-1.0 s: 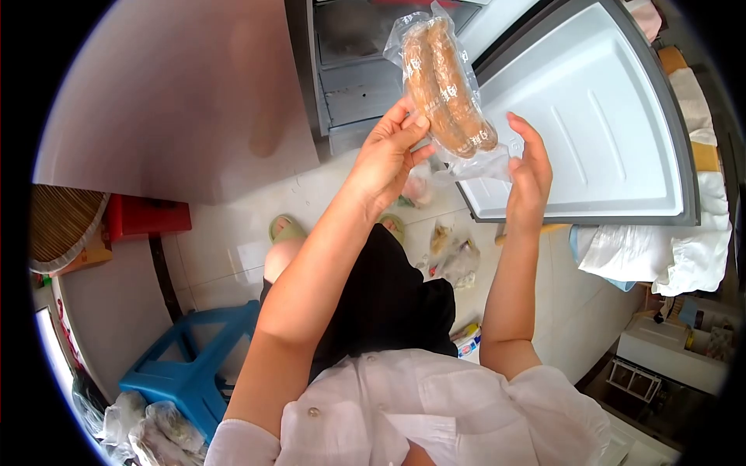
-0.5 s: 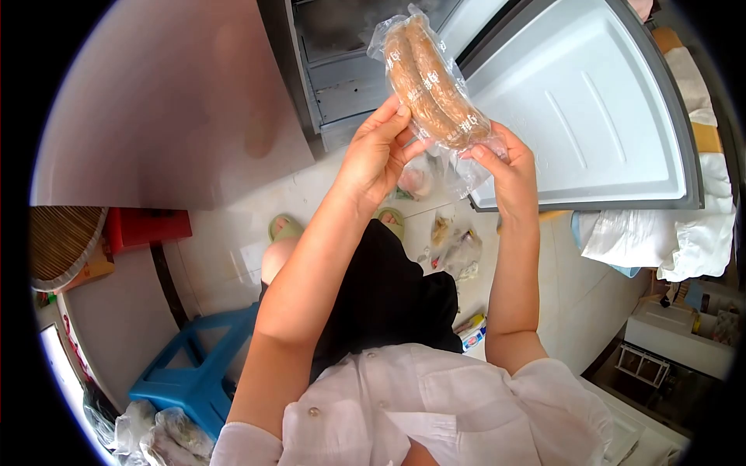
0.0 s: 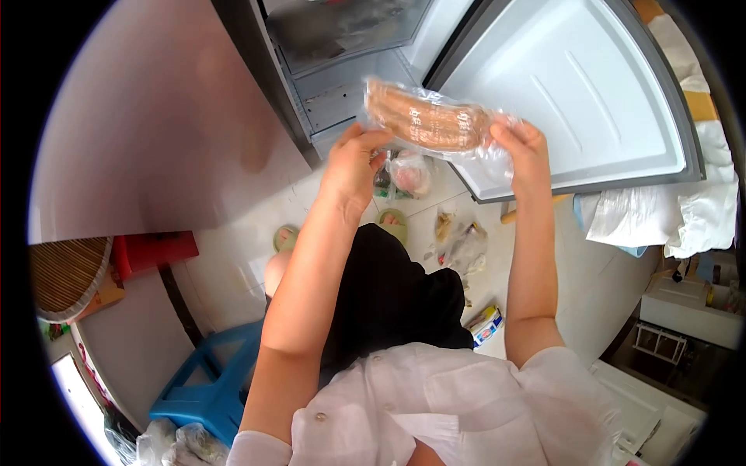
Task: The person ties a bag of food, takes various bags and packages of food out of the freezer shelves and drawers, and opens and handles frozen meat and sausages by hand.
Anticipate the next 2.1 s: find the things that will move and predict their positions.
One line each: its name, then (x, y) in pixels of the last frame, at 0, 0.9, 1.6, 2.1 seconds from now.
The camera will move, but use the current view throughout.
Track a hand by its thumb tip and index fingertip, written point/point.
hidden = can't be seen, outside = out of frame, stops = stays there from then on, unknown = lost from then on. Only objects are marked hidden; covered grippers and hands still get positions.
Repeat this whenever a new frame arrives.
vacuum-sealed pack of two sausages: (428, 121) (420, 143) (431, 152) (426, 152)
left hand: (388, 130)/(366, 118) (422, 131)/(415, 126) (434, 145)/(429, 137) (428, 137)/(420, 137)
right hand: (491, 130)/(483, 117) (480, 127)/(441, 141) (467, 130)/(458, 134) (465, 135)/(450, 139)

